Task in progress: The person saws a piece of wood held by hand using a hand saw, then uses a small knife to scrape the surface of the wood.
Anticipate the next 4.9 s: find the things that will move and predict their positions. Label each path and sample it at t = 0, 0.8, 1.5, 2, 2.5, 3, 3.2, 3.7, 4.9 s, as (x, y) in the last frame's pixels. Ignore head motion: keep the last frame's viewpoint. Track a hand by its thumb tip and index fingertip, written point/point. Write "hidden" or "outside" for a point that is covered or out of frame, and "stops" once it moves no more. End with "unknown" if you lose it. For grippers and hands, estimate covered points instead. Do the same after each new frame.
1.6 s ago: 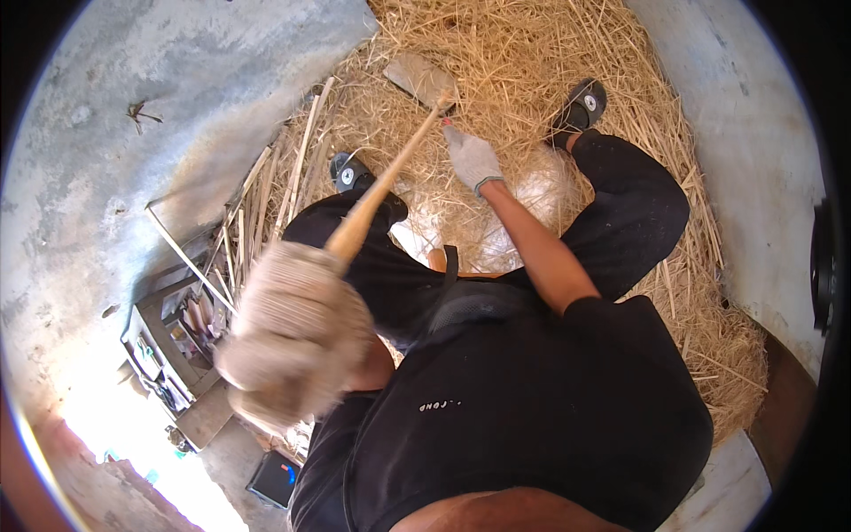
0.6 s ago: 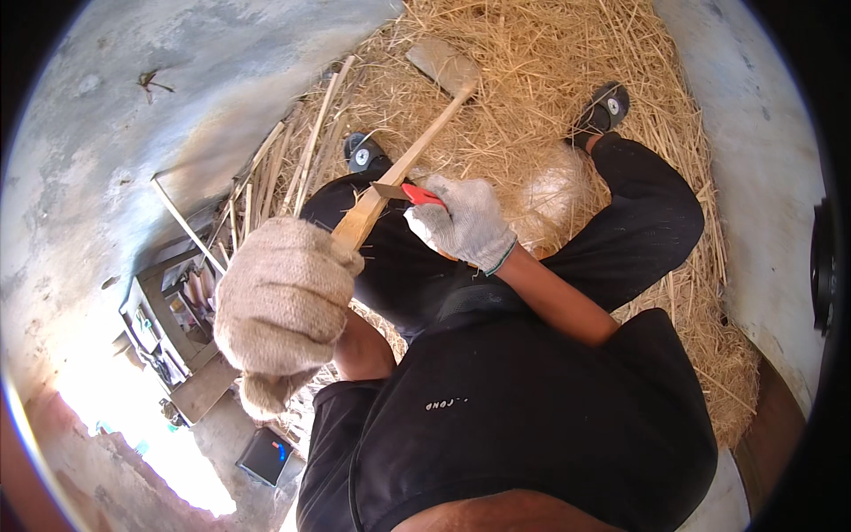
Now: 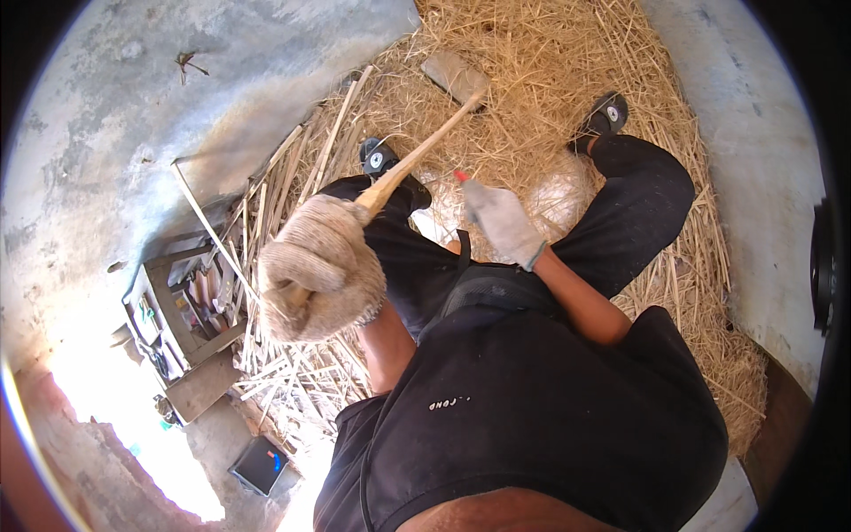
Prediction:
long wooden stick: (394, 177) (406, 118) (413, 108) (409, 80) (374, 109) (355, 146) (375, 128) (392, 109) (357, 106)
small red-handled knife: (460, 176) (439, 144) (429, 142) (457, 109) (422, 147) (453, 150) (436, 124) (445, 130) (481, 173)
left hand: (273, 301)/(335, 280) (257, 229)/(321, 231) (276, 222)/(325, 222) (255, 182)/(317, 194) (236, 216)/(288, 219) (230, 231)/(274, 218) (235, 214)/(290, 198) (243, 200)/(295, 194) (236, 199)/(280, 190)
right hand: (463, 198)/(473, 208) (436, 157)/(458, 166) (436, 153)/(448, 162) (464, 120)/(463, 151) (415, 158)/(435, 162) (463, 156)/(458, 192) (440, 143)/(448, 158) (451, 146)/(461, 157) (483, 173)/(491, 186)

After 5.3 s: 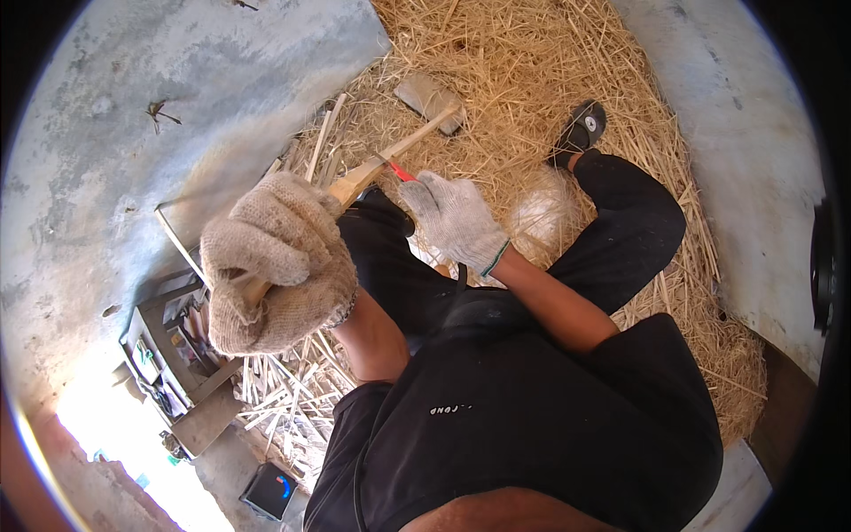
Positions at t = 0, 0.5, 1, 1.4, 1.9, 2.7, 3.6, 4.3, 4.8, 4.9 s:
long wooden stick: (364, 173) (370, 146) (362, 146) (363, 139) (372, 138) (379, 153) (381, 155) (394, 155) (371, 152) (365, 150)
small red-handled knife: (400, 173) (456, 150) (412, 170) (462, 124) (459, 130) (491, 147) (484, 171) (462, 141) (433, 140) (430, 135)
left hand: (248, 292)/(293, 278) (244, 270)/(295, 277) (243, 268)/(301, 268) (235, 265)/(288, 266) (239, 274)/(290, 275) (263, 310)/(318, 291) (248, 308)/(307, 283) (282, 331)/(337, 309) (229, 286)/(268, 284) (228, 281)/(264, 280)
right hand: (405, 191)/(419, 199) (449, 157)/(459, 170) (416, 182)/(428, 191) (465, 151)/(464, 157) (456, 139)/(467, 157) (493, 147)/(504, 165) (472, 161)/(479, 177) (459, 143)/(464, 160) (434, 151)/(440, 156) (431, 150)/(439, 152)

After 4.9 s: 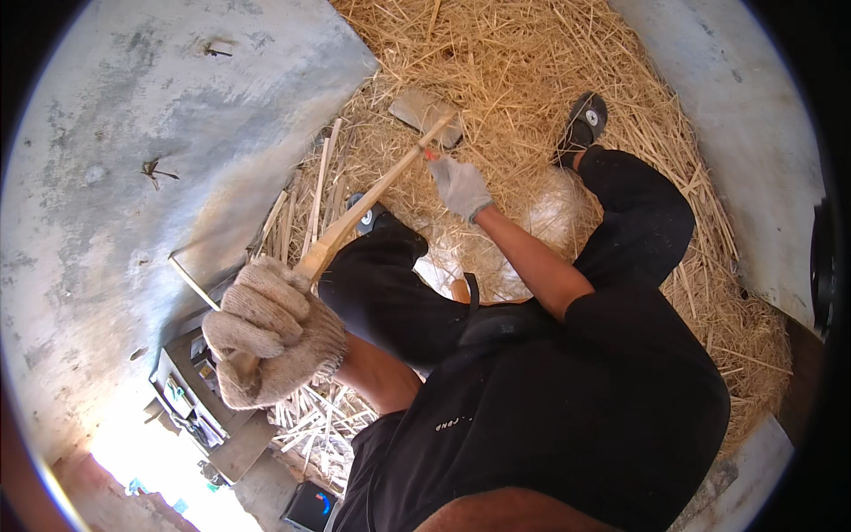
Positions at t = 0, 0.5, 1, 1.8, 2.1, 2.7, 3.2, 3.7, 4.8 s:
long wooden stick: (354, 214) (360, 247) (348, 223) (394, 172) (387, 161) (354, 163) (325, 176) (316, 175) (316, 183)
small red-handled knife: (429, 154) (438, 141) (430, 132) (455, 119) (450, 129) (471, 105) (456, 128) (455, 141) (436, 149)
left hand: (244, 363)/(277, 356) (255, 340)/(284, 333) (204, 276)/(245, 265) (195, 291)/(270, 265) (184, 276)/(258, 257) (168, 286)/(222, 285) (148, 295)/(208, 288) (135, 300)/(193, 254) (158, 344)/(193, 245)
right hand: (432, 170)/(441, 170) (443, 155)/(452, 162) (441, 140)/(452, 152) (464, 123)/(458, 150) (449, 137)/(462, 134) (470, 115)/(469, 122) (458, 138)/(457, 151) (456, 147)/(459, 166) (443, 157)/(443, 169)

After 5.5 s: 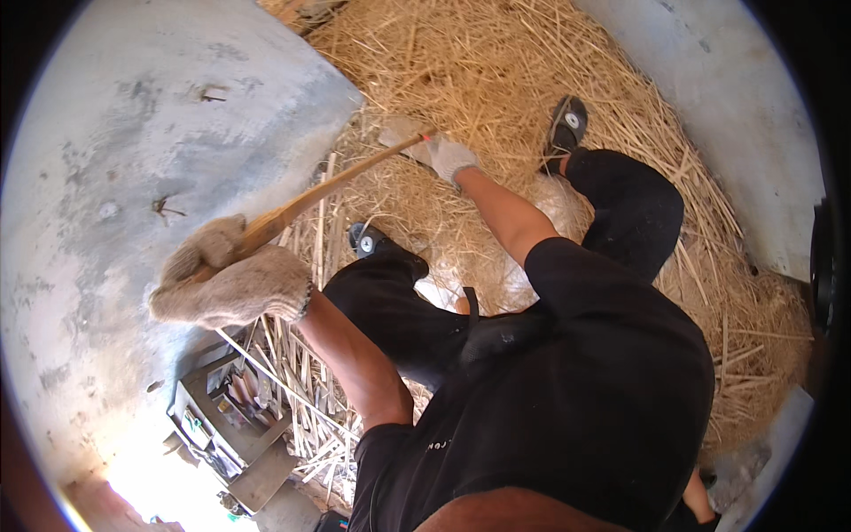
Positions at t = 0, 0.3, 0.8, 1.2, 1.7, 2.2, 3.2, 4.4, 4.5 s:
long wooden stick: (308, 198) (306, 204) (308, 172) (307, 168) (299, 187) (308, 175) (314, 244) (339, 235) (337, 237)
small red-handled knife: (425, 137) (441, 114) (434, 136) (452, 147) (422, 110) (440, 107) (372, 216) (423, 180) (414, 197)
left hand: (152, 316)/(200, 248) (156, 296)/(219, 244) (144, 284)/(211, 237) (150, 262)/(192, 219) (139, 314)/(165, 241) (149, 291)/(188, 215) (203, 357)/(250, 314) (307, 344)/(301, 322) (305, 353)/(296, 329)
right hand: (429, 141)/(443, 147) (439, 116)/(443, 134) (430, 145)/(439, 151) (443, 153)/(450, 151) (421, 117)/(427, 126) (438, 116)/(443, 131) (383, 227)/(396, 237) (442, 205)/(447, 205) (424, 228)/(432, 229)

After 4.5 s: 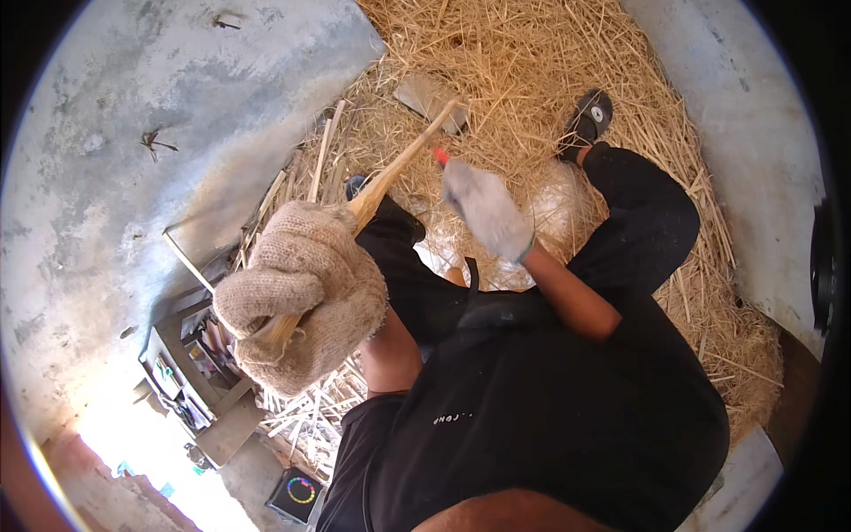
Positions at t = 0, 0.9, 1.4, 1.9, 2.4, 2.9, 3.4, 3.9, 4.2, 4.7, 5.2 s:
long wooden stick: (376, 188) (402, 194) (388, 206) (411, 200) (377, 214) (364, 197) (367, 207) (348, 205) (377, 193) (340, 202) (355, 197)
small red-handled knife: (440, 156) (465, 159) (416, 207) (496, 151) (397, 208) (428, 183) (454, 164) (401, 189) (477, 139) (409, 155) (403, 168)
left hand: (317, 327)/(308, 295) (304, 368)/(355, 323) (308, 372)/(328, 348) (322, 421)/(358, 363) (331, 391)/(326, 363) (238, 415)/(291, 368) (291, 412)/(312, 376) (207, 402)/(271, 352) (205, 406)/(304, 359) (167, 373)/(257, 363) (218, 396)/(299, 366)
right hand: (446, 190)/(452, 193) (471, 169)/(481, 177) (431, 220)/(438, 229) (500, 157)/(511, 170) (415, 222)/(429, 233) (434, 199)/(434, 215) (459, 168)/(476, 188) (404, 204)/(422, 210) (472, 146)/(485, 157) (412, 165)/(416, 173) (417, 183)/(419, 194)

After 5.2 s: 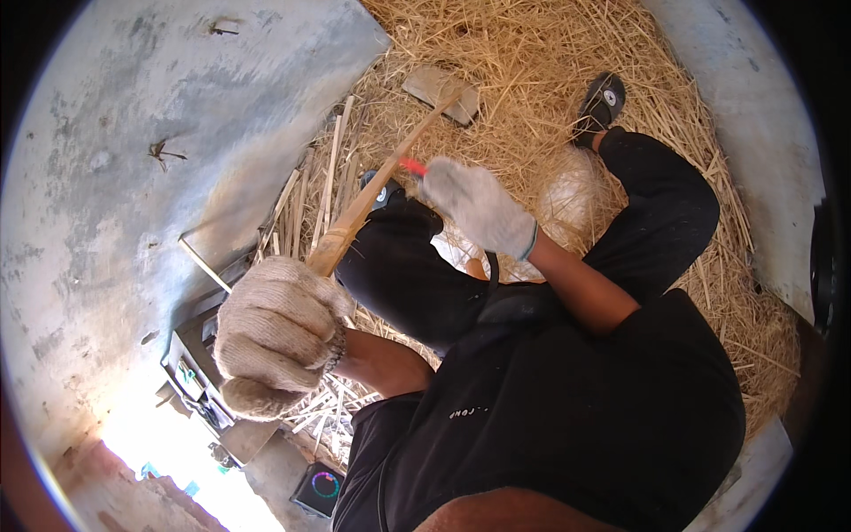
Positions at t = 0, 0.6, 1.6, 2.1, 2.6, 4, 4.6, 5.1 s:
long wooden stick: (362, 205) (376, 197) (360, 217) (351, 205) (349, 213) (357, 230) (376, 218) (341, 200)
small red-handled knife: (412, 166) (457, 132) (446, 152) (446, 168) (434, 154) (439, 89) (456, 114) (439, 63)
left hand: (237, 415)/(316, 378) (256, 407)/(327, 373) (253, 411)/(325, 378) (229, 395)/(303, 370) (214, 373)/(284, 367) (247, 362)/(306, 337) (249, 359)/(313, 330) (196, 320)/(250, 312)
right hand: (427, 180)/(431, 191) (456, 148)/(459, 140) (449, 173)/(455, 168) (454, 189)/(453, 186) (438, 173)/(451, 174) (445, 113)/(451, 111) (470, 113)/(461, 135) (442, 98)/(445, 83)

